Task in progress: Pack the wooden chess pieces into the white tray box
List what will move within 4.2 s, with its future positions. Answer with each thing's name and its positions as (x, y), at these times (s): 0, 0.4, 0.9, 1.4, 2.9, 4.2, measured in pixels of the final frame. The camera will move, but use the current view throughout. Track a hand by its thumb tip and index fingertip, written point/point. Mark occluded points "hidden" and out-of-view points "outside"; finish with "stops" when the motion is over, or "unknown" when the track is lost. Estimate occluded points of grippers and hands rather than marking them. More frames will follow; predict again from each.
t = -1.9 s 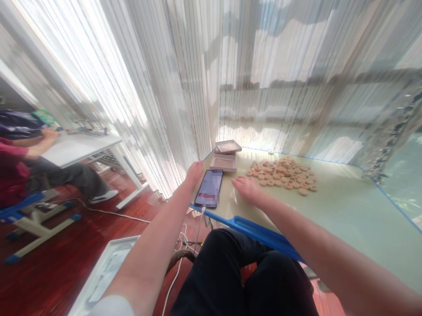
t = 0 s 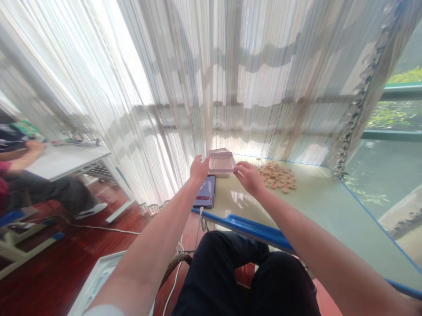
white tray box: (222, 163) (259, 191) (272, 203) stops
left hand: (208, 156)/(203, 156) (245, 176)/(244, 175) (257, 180)/(257, 183) (272, 194)/(267, 192) (263, 177)/(264, 176) (260, 182)/(268, 182)
right hand: (236, 172)/(233, 170) (277, 209)/(274, 206) (289, 197)/(283, 195) (288, 185)/(284, 183) (293, 198)/(288, 197) (286, 190)/(285, 191)

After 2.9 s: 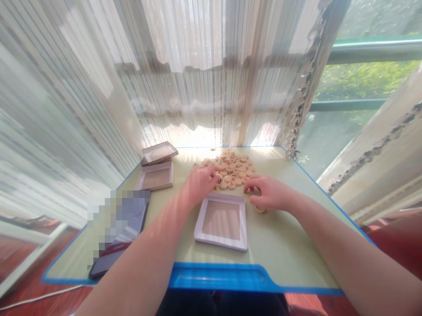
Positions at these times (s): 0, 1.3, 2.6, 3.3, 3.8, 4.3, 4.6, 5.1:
left hand: (217, 176)/(219, 173) (214, 184)/(224, 180) (222, 188)/(233, 190) (225, 182)/(226, 185) (222, 177)/(220, 186) (218, 177)/(225, 178) (219, 177)/(225, 178) (213, 174)/(218, 173)
right hand: (255, 198)/(249, 196) (246, 187)/(245, 187) (242, 183)/(237, 184) (240, 182)/(238, 184) (237, 184)/(237, 184) (240, 175)/(239, 181) (237, 178)/(231, 177) (237, 180)/(233, 180)

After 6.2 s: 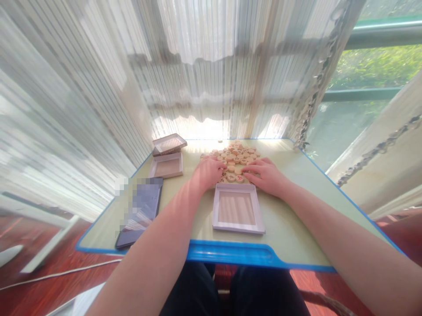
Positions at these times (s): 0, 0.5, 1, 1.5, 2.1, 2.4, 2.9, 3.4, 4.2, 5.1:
round wooden chess piece: hidden hidden (248, 172) (243, 178) (239, 193) (239, 195) (250, 190) stops
left hand: (218, 167)/(226, 168) (225, 187)/(228, 179) (227, 187)/(231, 188) (223, 177)/(227, 177) (228, 186)/(230, 187) (230, 187)/(230, 190) (236, 186)/(234, 194) (237, 187)/(234, 193) (231, 176)/(233, 180) (224, 167)/(223, 169)
right hand: (246, 173)/(242, 171) (250, 171)/(246, 172) (246, 171)/(245, 169) (245, 179)/(242, 177) (240, 192)/(239, 191) (240, 197)/(239, 195) (254, 193)/(253, 192) (253, 192)/(254, 192) (251, 186)/(251, 186) (254, 182)/(257, 188)

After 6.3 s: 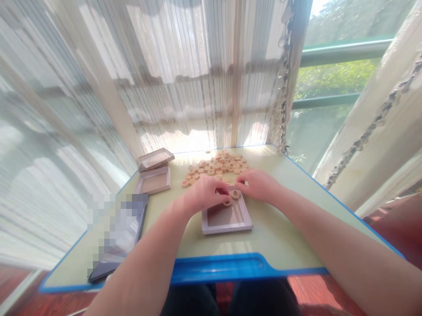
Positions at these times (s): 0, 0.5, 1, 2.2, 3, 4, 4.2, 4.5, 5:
round wooden chess piece: (228, 202) (232, 204) (234, 203) (238, 201) stops
round wooden chess piece: hidden hidden hidden hidden hidden hidden hidden (211, 177) (219, 169)
left hand: (229, 198)/(228, 199) (228, 205)/(231, 205) (228, 205)/(233, 206) (239, 206)/(233, 205) (239, 206)/(231, 205) (205, 180)/(213, 180) (209, 179)/(213, 177) (213, 180)/(212, 178) (220, 173)/(219, 168)
right hand: (238, 184)/(242, 190) (236, 195)/(238, 199) (238, 192)/(239, 195) (240, 191)/(239, 195) (242, 187)/(239, 191) (238, 182)/(237, 188) (237, 183)/(236, 188) (236, 183)/(235, 188) (235, 181)/(231, 181)

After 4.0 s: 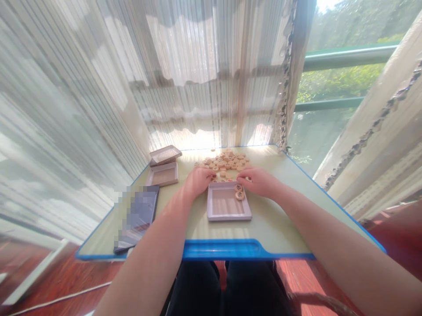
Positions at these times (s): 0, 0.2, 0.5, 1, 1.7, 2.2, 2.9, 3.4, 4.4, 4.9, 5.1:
round wooden chess piece: hidden hidden (215, 173) (222, 166) (234, 171) (239, 180) (239, 186) stops
left hand: (210, 175)/(217, 175) (213, 175)/(217, 173) (217, 175)/(216, 174) (224, 169)/(223, 164) (235, 173)/(233, 170) (225, 177)/(227, 172) (224, 180)/(227, 178) (221, 178)/(225, 179) (220, 180)/(225, 183) (218, 174)/(223, 176) (216, 164)/(220, 172)
right hand: (240, 178)/(239, 183) (239, 178)/(238, 183) (238, 179)/(237, 183) (237, 177)/(234, 176) (235, 175)/(232, 170) (238, 184)/(238, 181) (239, 188)/(237, 185) (239, 187)/(239, 185) (238, 187)/(238, 184) (241, 180)/(238, 179) (246, 173)/(242, 175)

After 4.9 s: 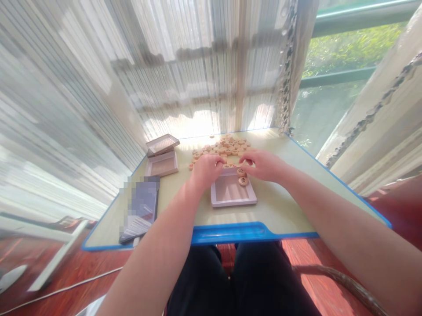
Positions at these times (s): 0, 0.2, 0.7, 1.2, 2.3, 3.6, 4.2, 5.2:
left hand: (219, 162)/(224, 163) (217, 151)/(221, 159) (207, 164)/(213, 157) (208, 170)/(219, 164) (213, 158)/(216, 160) (216, 155)/(219, 159) (226, 157)/(224, 168) (224, 160)/(220, 171)
right hand: (244, 166)/(241, 165) (248, 159)/(245, 160) (248, 161)/(241, 162) (241, 159)/(232, 161) (246, 157)/(239, 158) (240, 158)/(240, 164) (243, 155)/(239, 158) (240, 160)/(239, 164)

